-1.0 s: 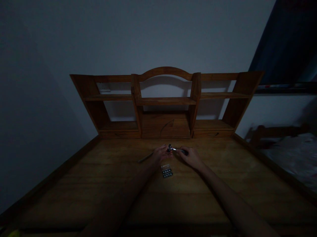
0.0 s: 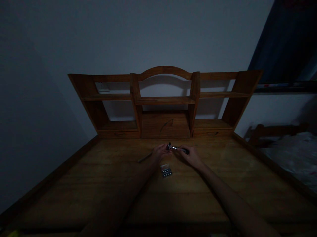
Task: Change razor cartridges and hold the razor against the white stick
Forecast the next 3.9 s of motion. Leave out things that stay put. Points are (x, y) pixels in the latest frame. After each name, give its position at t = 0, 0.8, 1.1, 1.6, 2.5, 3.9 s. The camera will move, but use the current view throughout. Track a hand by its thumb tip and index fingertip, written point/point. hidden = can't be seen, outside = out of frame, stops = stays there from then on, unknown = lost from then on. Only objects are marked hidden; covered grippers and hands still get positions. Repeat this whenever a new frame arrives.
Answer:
black and silver razor handle: (180, 149) (179, 146) (181, 145) (181, 142) (179, 150) (178, 147)
razor cartridge: (169, 146) (169, 143) (171, 141) (175, 135) (171, 144) (169, 144)
right hand: (179, 149)/(178, 152) (180, 147)/(177, 146) (181, 146)/(178, 145) (184, 144)/(180, 144) (179, 147)/(177, 154) (178, 150)/(180, 149)

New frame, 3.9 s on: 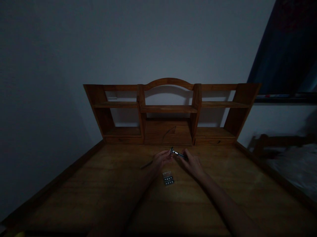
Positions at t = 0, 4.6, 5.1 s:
black and silver razor handle: (180, 155) hidden (257, 180)
white toothbrush-like stick: (154, 161) (234, 177) (234, 177)
razor cartridge: (171, 151) hidden (245, 166)
left hand: (171, 152)/(172, 152) (179, 160)/(179, 164) (162, 155)/(163, 157)
right hand: (180, 157)/(182, 157) outside/(312, 168) unknown

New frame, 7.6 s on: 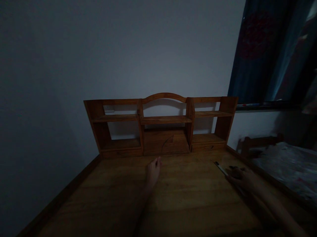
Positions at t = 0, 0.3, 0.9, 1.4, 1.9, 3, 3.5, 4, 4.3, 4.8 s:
black and silver razor handle: hidden (224, 174) (175, 173) (173, 170) (181, 162) (182, 168) (181, 166) (181, 168) (180, 169) (180, 165)
white toothbrush-like stick: hidden (220, 177) (174, 179) (159, 182) (159, 183) (158, 184) (157, 185) (156, 185) (152, 185) hidden
razor cartridge pack: (237, 179) (237, 179) (237, 179) (237, 179) (237, 179) (168, 182) stops
razor cartridge: hidden hidden hidden hidden (173, 159) (175, 165) (174, 164) (173, 166) (172, 164) (170, 163)
left hand: (159, 159)/(161, 165) (158, 159)/(160, 165) (159, 158)/(161, 165) (157, 162)/(158, 164) (162, 168)/(164, 164) (163, 167)/(164, 164) (165, 167)/(167, 165) (164, 165)/(166, 165) (160, 165)/(162, 162) (163, 162)/(164, 163)

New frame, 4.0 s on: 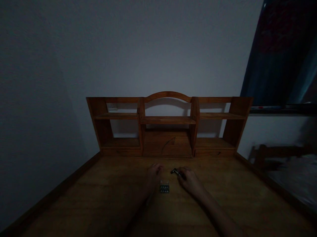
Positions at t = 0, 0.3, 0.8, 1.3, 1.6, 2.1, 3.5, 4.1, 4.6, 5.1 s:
razor cartridge: (173, 170) (172, 168) (169, 167) (167, 169) (167, 169) (166, 169) (169, 171) (169, 172) (169, 172) hidden
left hand: (162, 168)/(164, 168) (157, 168)/(160, 165) (161, 165)/(162, 167) (167, 168)/(168, 169) (168, 170)/(167, 168) (166, 168)/(168, 170) (169, 171)/(170, 172) (165, 166)/(170, 172) (168, 170)/(170, 174) unknown
right hand: (181, 176)/(176, 172) (180, 176)/(179, 174) (178, 173)/(175, 171) (176, 175)/(172, 172) (175, 175)/(172, 173) (175, 177)/(170, 173) (174, 175)/(172, 176) (174, 175)/(173, 178) (174, 175)/(173, 178) (178, 169)/(177, 174)

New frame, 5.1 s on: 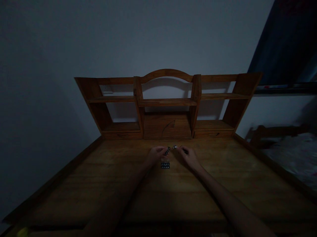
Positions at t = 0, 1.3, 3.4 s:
white toothbrush-like stick: hidden (154, 153) (158, 146)

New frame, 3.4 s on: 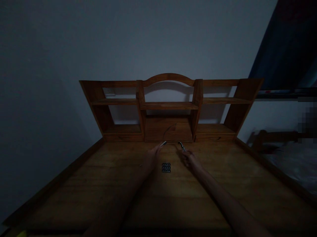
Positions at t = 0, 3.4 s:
white toothbrush-like stick: (158, 149) (168, 150)
left hand: (161, 148)/(162, 143) (167, 150)/(167, 159)

